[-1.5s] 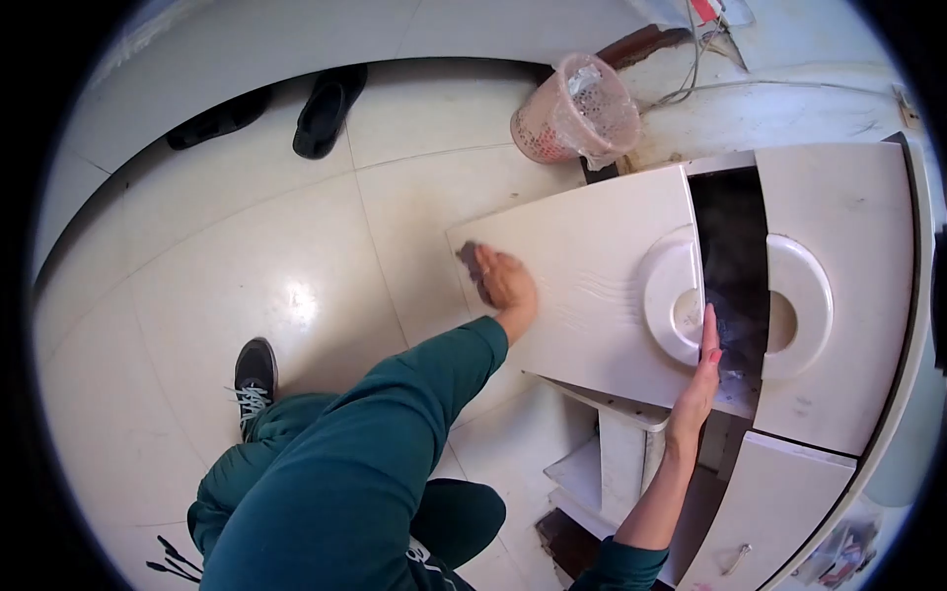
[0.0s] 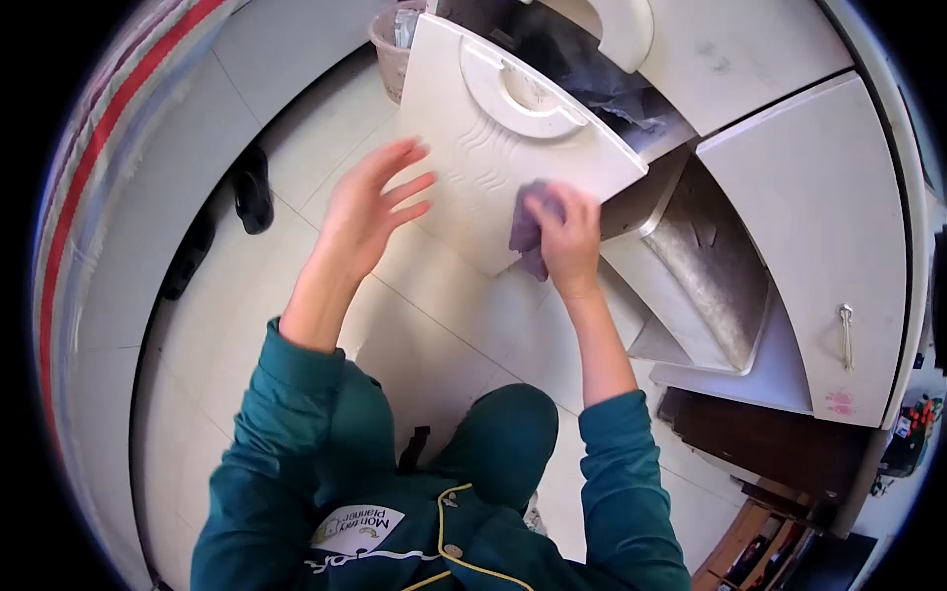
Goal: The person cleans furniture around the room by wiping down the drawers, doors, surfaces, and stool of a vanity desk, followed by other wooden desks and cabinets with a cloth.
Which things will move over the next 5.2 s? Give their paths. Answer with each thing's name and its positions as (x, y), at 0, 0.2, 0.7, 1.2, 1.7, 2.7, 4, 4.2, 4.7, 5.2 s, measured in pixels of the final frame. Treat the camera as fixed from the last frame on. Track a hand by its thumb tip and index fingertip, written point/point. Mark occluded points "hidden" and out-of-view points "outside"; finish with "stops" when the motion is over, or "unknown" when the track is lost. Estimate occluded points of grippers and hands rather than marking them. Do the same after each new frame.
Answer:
purple cleaning cloth: (531, 226) (484, 264) (542, 279) (800, 451) (687, 418) (754, 420) (815, 270) (879, 206) outside (265, 219)
left hand: (393, 147)/(417, 146) (333, 169)/(350, 161) (466, 229)/(478, 220) (499, 267)/(509, 262) (529, 313)/(536, 313) (511, 318)/(517, 318) (526, 334)/(530, 327) (519, 333)/(522, 325) (510, 269)/(522, 247) (257, 191)/(269, 186)
right hand: (544, 216)/(535, 192) (487, 274)/(484, 268) (575, 284)/(574, 266) (803, 456)/(810, 464) (675, 434)/(683, 424) (726, 442)/(739, 429) (784, 218)/(822, 222) (857, 158)/(879, 148) outside (299, 15)/outside

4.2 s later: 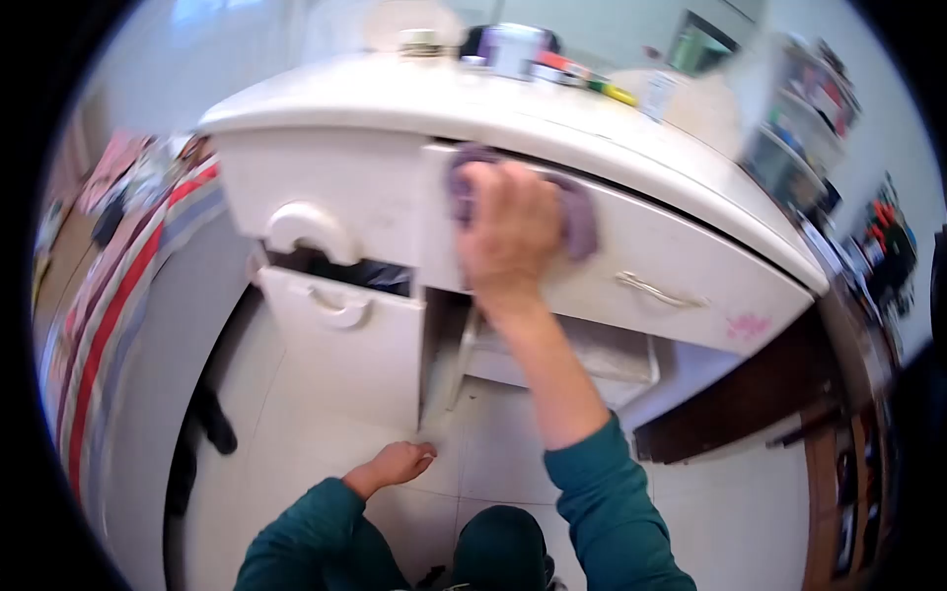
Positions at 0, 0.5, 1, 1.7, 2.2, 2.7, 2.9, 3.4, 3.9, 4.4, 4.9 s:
purple cleaning cloth: (525, 199) (299, 195) (226, 435) (265, 153) (300, 96) (222, 82) (297, 90) (236, 86) (327, 78) (302, 123) (275, 285)
left hand: (430, 460)/(432, 454) (366, 416)/(373, 399) (214, 416)/(221, 412) (257, 164)/(281, 144) (295, 106)/(318, 96) (210, 111)/(233, 78) (293, 58)/(319, 51) (226, 91)/(251, 74) (324, 60)/(345, 67) (294, 107)/(312, 97) (283, 274)/(284, 264)
right hand: (482, 192)/(475, 172) (263, 223)/(244, 209) (193, 309)/(186, 256) (244, 118)/(271, 81) (235, 126)/(271, 85) (224, 136)/(263, 84) (233, 137)/(272, 81) (233, 138)/(260, 84) (229, 142)/(262, 89) (228, 132)/(270, 84) (242, 120)/(280, 85)

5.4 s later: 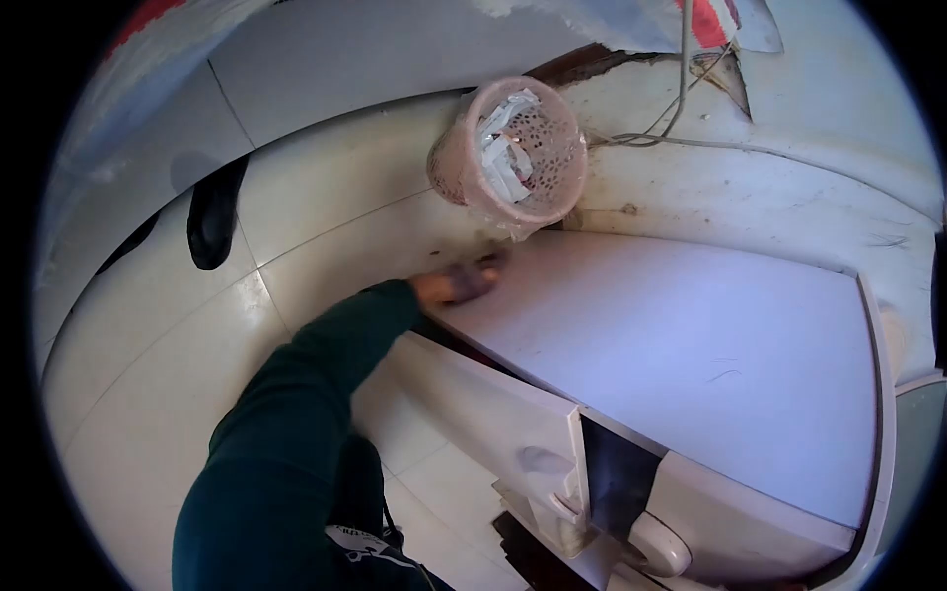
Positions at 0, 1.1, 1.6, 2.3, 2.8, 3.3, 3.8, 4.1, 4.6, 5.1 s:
purple cleaning cloth: (471, 278) (548, 300) (482, 296) (411, 292) (373, 329) (557, 315) (670, 328) (571, 319) (676, 255) (544, 268)
left hand: (491, 275)/(496, 268) (552, 305)/(554, 303) unknown

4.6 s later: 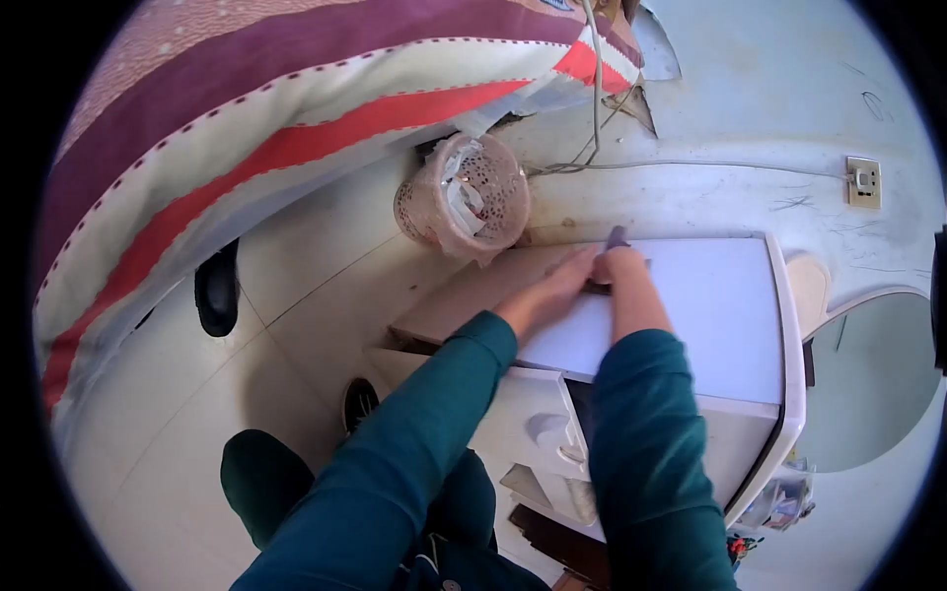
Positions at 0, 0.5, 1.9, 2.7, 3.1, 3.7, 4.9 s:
purple cleaning cloth: (610, 254) (508, 283) (500, 455) (488, 287) (517, 251) hidden (530, 244)
left hand: (591, 253)/(605, 255) (453, 286)/(470, 288) (535, 526)/(483, 473) (397, 433)/(401, 421) (421, 403)/(429, 400) (411, 374)/(417, 377) (379, 373)/(388, 373)
right hand: (585, 278)/(590, 275) (507, 290)/(513, 279) (499, 435)/(482, 413) (467, 300)/(481, 282) (486, 255)/(498, 241) (461, 275)/(469, 268) (494, 246)/(512, 237)

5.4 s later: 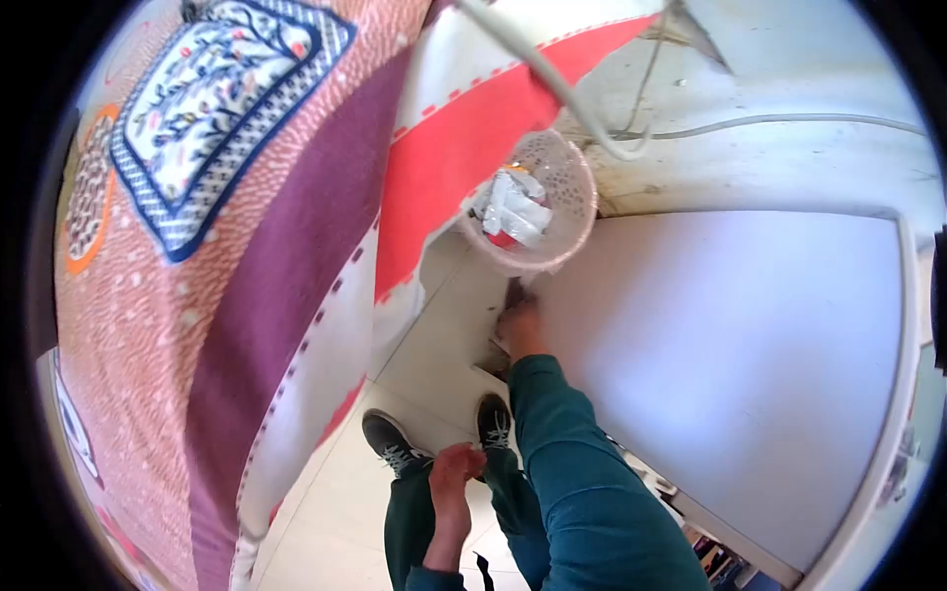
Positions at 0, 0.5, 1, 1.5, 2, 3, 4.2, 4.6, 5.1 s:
purple cleaning cloth: (518, 298) (683, 257) (802, 353) hidden (851, 534) outside (505, 388) (557, 416) (567, 431)
left hand: (461, 456)/(468, 446) (437, 590)/(445, 575) outside unknown
right hand: (502, 314)/(512, 301) (665, 279)/(680, 254) (761, 404)/(790, 357) unknown

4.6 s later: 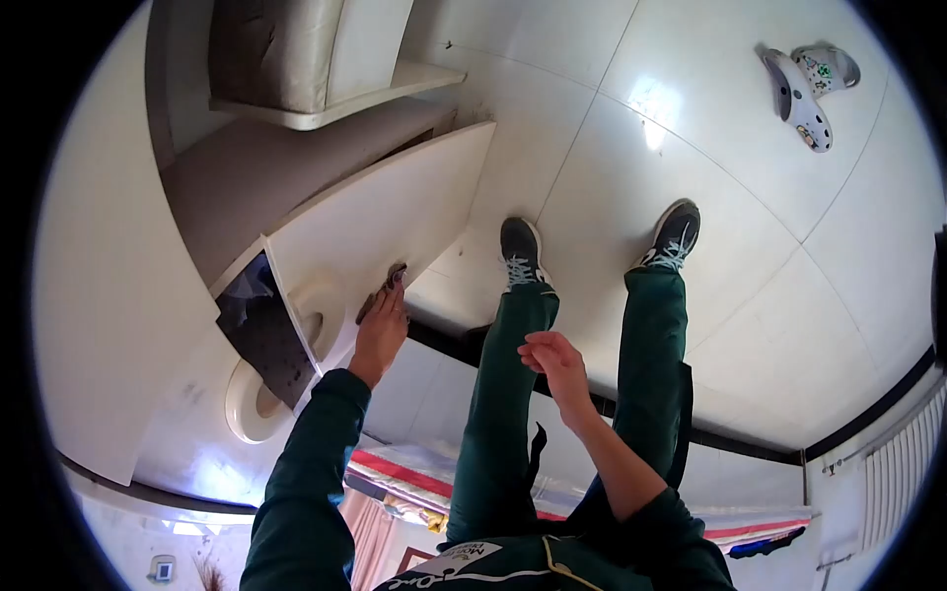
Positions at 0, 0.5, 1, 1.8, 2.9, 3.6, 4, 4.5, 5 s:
purple cleaning cloth: (385, 288) (482, 130) (494, 139) (426, 196) (362, 268) (468, 180) (461, 176) (541, 328) (565, 217)
left hand: (403, 310)/(399, 297) (487, 155)/(486, 135) (490, 169)/(485, 157) (425, 224)/(425, 197) (333, 314)/(294, 305) (325, 332)/(284, 332) (328, 321)/(295, 320) (344, 312)/(298, 314) (321, 99)/(269, 33)
right hand: (537, 345)/(529, 337) (554, 343)/(541, 335) (561, 332)/(547, 326) (541, 328)/(531, 321) (358, 305)/(361, 268) (460, 189)/(470, 168) (443, 191)/(465, 168) (539, 339)/(548, 307) (561, 258)/(573, 210)

